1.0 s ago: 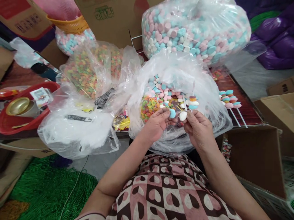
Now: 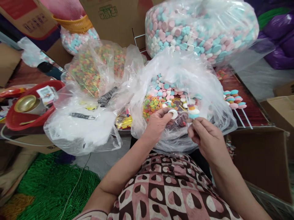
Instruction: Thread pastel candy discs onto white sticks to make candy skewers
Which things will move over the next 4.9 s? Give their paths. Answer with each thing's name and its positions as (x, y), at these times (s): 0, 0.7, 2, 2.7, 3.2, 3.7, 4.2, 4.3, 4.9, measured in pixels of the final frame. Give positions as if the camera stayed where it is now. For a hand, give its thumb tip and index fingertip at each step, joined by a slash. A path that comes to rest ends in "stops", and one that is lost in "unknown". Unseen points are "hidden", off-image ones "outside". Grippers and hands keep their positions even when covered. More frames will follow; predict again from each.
candy skewer with blue and white discs: (193, 111) (187, 128) (197, 118) (184, 122) (179, 124) (181, 125) (189, 118) (191, 118) (191, 118)
blue candy disc: (172, 115) (174, 112) (195, 112) (182, 118) (176, 120) (179, 123) (187, 117) (190, 117) (190, 117)
white candy disc: (174, 114) (173, 110) (194, 109) (181, 116) (175, 118) (178, 120) (187, 114) (189, 115) (190, 114)
orange candy ring: hidden hidden hidden (162, 112) (168, 107) (177, 117) (186, 111) (189, 111) (189, 110)
left hand: (177, 112)/(174, 110) (177, 114)/(173, 109) (167, 114)/(167, 114) (169, 110)/(169, 112) (171, 106)/(167, 105) (176, 118)/(181, 116) (161, 93)/(162, 94) (160, 93)/(161, 94) (166, 96)/(171, 94)
right hand: (192, 120)/(187, 124) (189, 137)/(183, 139) (195, 126)/(193, 132) (187, 131)/(181, 135) (183, 133)/(178, 136) (181, 133)/(176, 138) (190, 127)/(186, 133) stops

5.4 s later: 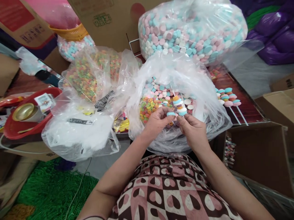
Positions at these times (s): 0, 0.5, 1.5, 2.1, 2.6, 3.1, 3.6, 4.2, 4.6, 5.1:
candy skewer with blue and white discs: (180, 107) (177, 107) (178, 107) (176, 127) (176, 127) (175, 121) (239, 93) (224, 95) stops
blue candy disc: (178, 104) (175, 104) (176, 104) (174, 126) (174, 126) (175, 121) (240, 94) hidden hidden hidden
white candy disc: (178, 101) (175, 102) (175, 102) (173, 124) (173, 124) (175, 119) (239, 91) hidden hidden hidden
orange candy ring: (176, 98) (173, 99) (174, 99) (171, 121) (171, 121) (174, 117) (238, 88) hidden hidden hidden
blue and pink candy disc pair: (171, 115) (174, 119) (173, 118) (166, 113) (168, 116) (172, 113) (236, 85) (220, 88) stops
left hand: (177, 116)/(172, 112) (177, 121)/(179, 116) (177, 120)/(175, 118) (166, 113)/(165, 112) (170, 117)/(168, 115) (173, 118)/(174, 110) (161, 111)/(160, 103) (162, 113)/(162, 111) (158, 113)/(159, 110) (160, 113)/(162, 111)
right hand: (177, 116)/(178, 122) (177, 114)/(179, 123) (176, 118)/(177, 123) (182, 139)/(175, 141) (182, 139)/(176, 142) (175, 132)/(171, 138) (240, 105)/(236, 117) (186, 111)/(187, 110) (190, 104)/(189, 107) (187, 106)/(187, 108)

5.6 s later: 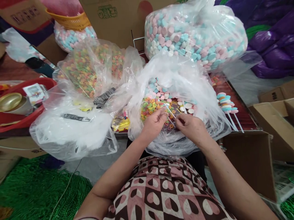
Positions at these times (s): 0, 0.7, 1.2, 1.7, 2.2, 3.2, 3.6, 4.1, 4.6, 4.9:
white skewer stick: (171, 113) (171, 122) (171, 119) (167, 102) (168, 101) (177, 106) (180, 108) (174, 105) (174, 115) (194, 120)
white candy disc pair: hidden hidden hidden hidden hidden (163, 108) (165, 108) (168, 112) (175, 117) (195, 121)
left hand: (166, 114)/(167, 108) (172, 114)/(167, 105) (174, 116)/(170, 112) (163, 108)/(162, 110) (161, 106)/(161, 107) (164, 107)/(160, 108) (165, 109)/(162, 109) (169, 114)/(166, 113) (171, 110)/(173, 113) (169, 115)/(170, 115)
right hand: (177, 118)/(177, 123) (175, 128)/(171, 126) (175, 129)/(170, 130) (169, 103)/(168, 104) (170, 104)/(170, 103) (176, 111)/(174, 110) (176, 111)/(171, 109) (174, 118)/(172, 111) (177, 124)/(172, 126) (195, 128)/(190, 129)

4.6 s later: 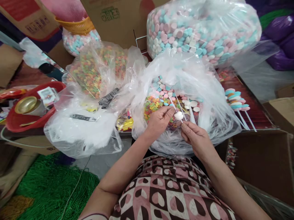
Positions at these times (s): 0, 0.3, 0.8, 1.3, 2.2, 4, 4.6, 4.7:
white skewer stick: (177, 114) (199, 119) (196, 127) (185, 128) (193, 125) (183, 108) stops
white candy disc pair: (179, 116) (200, 119) (197, 129) (187, 131) (194, 129) (183, 109) stops
green candy ring: hidden hidden hidden (172, 113) (193, 123) (181, 104) stops
left hand: (174, 108)/(176, 111) (172, 114)/(174, 114) (169, 117)/(170, 116) (175, 111)/(169, 113) (167, 104)/(167, 104) (171, 109)/(171, 114) (179, 114)/(175, 111) (182, 117)/(181, 113)
right hand: (180, 123)/(176, 125) (200, 127)/(194, 127) (199, 134)/(193, 136) (190, 139)/(184, 141) (195, 135)/(188, 136) (182, 115)/(179, 117) (177, 117)/(177, 115) (178, 116)/(176, 116)

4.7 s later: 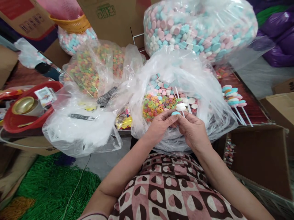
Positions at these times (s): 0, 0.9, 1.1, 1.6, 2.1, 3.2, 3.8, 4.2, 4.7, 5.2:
white skewer stick: (181, 106) (180, 126) (182, 127) (181, 124) (192, 118) (183, 121) (175, 121) (175, 122) (177, 122) (176, 126)
white candy disc pair: (181, 107) (183, 130) (183, 130) (182, 125) (193, 122) (184, 124) (178, 125) (177, 126) (179, 125) (178, 129)
green candy ring: (180, 101) (179, 124) (180, 125) hidden hidden hidden hidden hidden hidden hidden
blue candy disc pair: (176, 114) (170, 110) (172, 112) (179, 119) (191, 113) (181, 116) (173, 116) (173, 118) (175, 118) (173, 121)
yellow candy ring: hidden hidden hidden hidden hidden hidden (162, 101) (169, 108) (169, 110) (168, 111)
left hand: (180, 114)/(180, 110) (174, 111)/(172, 105) (175, 115)/(176, 108) (179, 121)/(186, 115) (161, 96)/(162, 98) (159, 108)/(158, 110) (165, 101)/(165, 100) (169, 108)/(171, 106) (172, 110)/(172, 109) (169, 109)/(169, 107)
right hand: (176, 113)/(175, 113) (185, 137)/(179, 139) (186, 136)/(179, 139) (182, 128)/(178, 135) (193, 126)/(188, 130) (185, 130)/(179, 132) (178, 130)/(174, 134) (178, 130)/(172, 134) (179, 130)/(173, 134) (179, 134)/(174, 138)

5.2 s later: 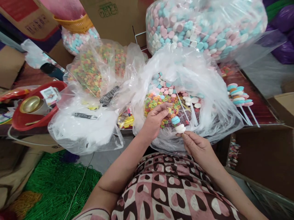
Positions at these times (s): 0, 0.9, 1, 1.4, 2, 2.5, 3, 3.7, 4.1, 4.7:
white skewer stick: (178, 125) (194, 118) (193, 119) (192, 119) (192, 120) (189, 120) (190, 119) (182, 103) (191, 106) (186, 106)
white candy disc pair: (180, 128) (195, 122) (193, 122) (194, 123) (193, 123) (190, 124) (191, 122) (183, 107) (191, 110) (187, 109)
blue candy disc pair: (175, 120) (194, 114) (192, 115) (191, 115) (191, 115) (188, 116) (188, 115) (181, 99) (190, 102) (185, 101)
yellow candy ring: (170, 110) (193, 109) (190, 109) (189, 110) (189, 110) (186, 111) (186, 110) (178, 93) (189, 95) (183, 95)
pink candy disc: hidden hidden hidden hidden hidden hidden hidden (178, 114) (184, 117) (182, 116)
left hand: (171, 109)/(171, 106) (169, 106)/(170, 108) (170, 107)/(169, 111) (169, 110)/(166, 112) (162, 92)/(161, 96) (165, 96)/(160, 95) (165, 99)/(168, 99) (176, 109)/(175, 111) (163, 95)/(165, 95) (178, 112)/(180, 112)
right hand: (181, 134)/(176, 137) (194, 126)/(188, 129) (193, 127)/(187, 130) (194, 128)/(187, 131) (192, 129)/(186, 132) (190, 129)/(184, 132) (190, 128)/(185, 131) (176, 112)/(176, 114) (183, 115)/(183, 117) (179, 116)/(180, 116)

